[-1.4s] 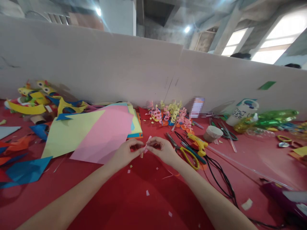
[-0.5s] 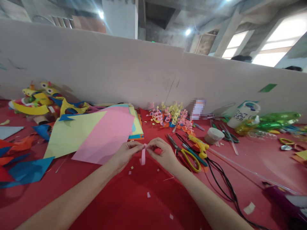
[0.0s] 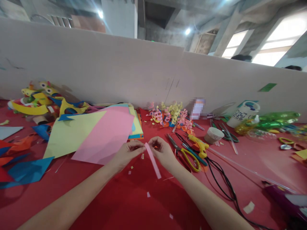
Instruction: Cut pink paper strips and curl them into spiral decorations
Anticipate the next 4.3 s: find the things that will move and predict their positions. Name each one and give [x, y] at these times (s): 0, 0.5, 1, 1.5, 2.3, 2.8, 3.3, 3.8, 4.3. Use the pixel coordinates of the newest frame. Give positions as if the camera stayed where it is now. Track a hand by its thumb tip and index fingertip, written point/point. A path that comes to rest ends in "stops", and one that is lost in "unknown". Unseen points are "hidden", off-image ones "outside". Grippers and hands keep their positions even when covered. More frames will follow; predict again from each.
pink paper strip: [150, 154] [154, 147] [149, 141] [146, 144] [146, 151] [144, 151] [143, 155] [144, 145] [144, 142]

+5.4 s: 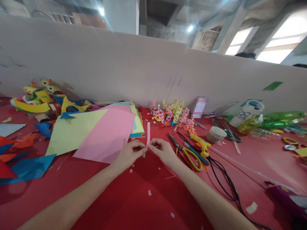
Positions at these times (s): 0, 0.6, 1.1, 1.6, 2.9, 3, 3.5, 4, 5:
pink paper strip: [148, 139] [147, 145] [147, 150] [144, 152] [145, 140] [146, 140] [145, 144] [144, 154] [143, 150]
left hand: [148, 148]/[147, 156] [146, 147]/[146, 154] [147, 149]/[145, 154] [145, 145]/[145, 147] [147, 148]/[145, 155] [147, 148]/[145, 155] [146, 150]/[146, 155] [146, 148]/[146, 152] [146, 145]/[146, 150]
right hand: [149, 146]/[150, 146] [149, 147]/[147, 147] [147, 148]/[148, 146] [149, 146]/[146, 144] [147, 146]/[150, 149] [148, 146]/[150, 148] [148, 149]/[144, 148] [147, 147]/[148, 149] [148, 150]/[144, 150]

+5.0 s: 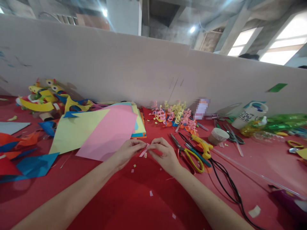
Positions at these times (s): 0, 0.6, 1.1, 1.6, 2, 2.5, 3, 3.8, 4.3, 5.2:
pink paper strip: [145, 150] [146, 150] [147, 144] stops
left hand: [148, 145]/[148, 150] [148, 145]/[148, 148] [147, 145]/[147, 149] [147, 147]/[146, 151] [148, 147]/[148, 151] [144, 150]/[150, 149] [147, 146]/[150, 144] [146, 145]/[151, 143] [148, 145]/[151, 141] [149, 145]/[150, 141]
right hand: [149, 150]/[146, 150] [150, 150]/[147, 150] [149, 147]/[151, 144] [149, 147]/[150, 147] [151, 146]/[151, 146] [150, 147]/[150, 145] [151, 147]/[153, 142] [152, 146]/[153, 144] stops

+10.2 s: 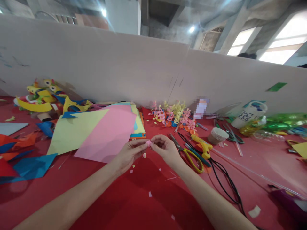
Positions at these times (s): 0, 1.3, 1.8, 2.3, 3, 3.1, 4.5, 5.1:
left hand: [149, 145]/[150, 141] [148, 143]/[148, 141] [148, 145]/[149, 143] [148, 144]/[148, 145] [149, 145]/[148, 146] [149, 145]/[148, 147] [147, 146]/[146, 144] [148, 147]/[148, 145]

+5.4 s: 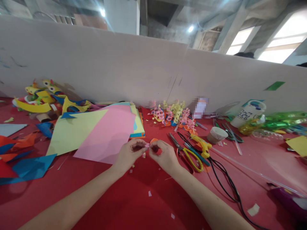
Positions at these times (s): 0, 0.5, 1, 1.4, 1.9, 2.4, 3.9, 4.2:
right hand: [152, 149]/[149, 151] [152, 150]/[150, 150] [153, 146]/[151, 144] [153, 147]/[150, 147] [153, 149]/[151, 151] [152, 148]/[150, 148] stops

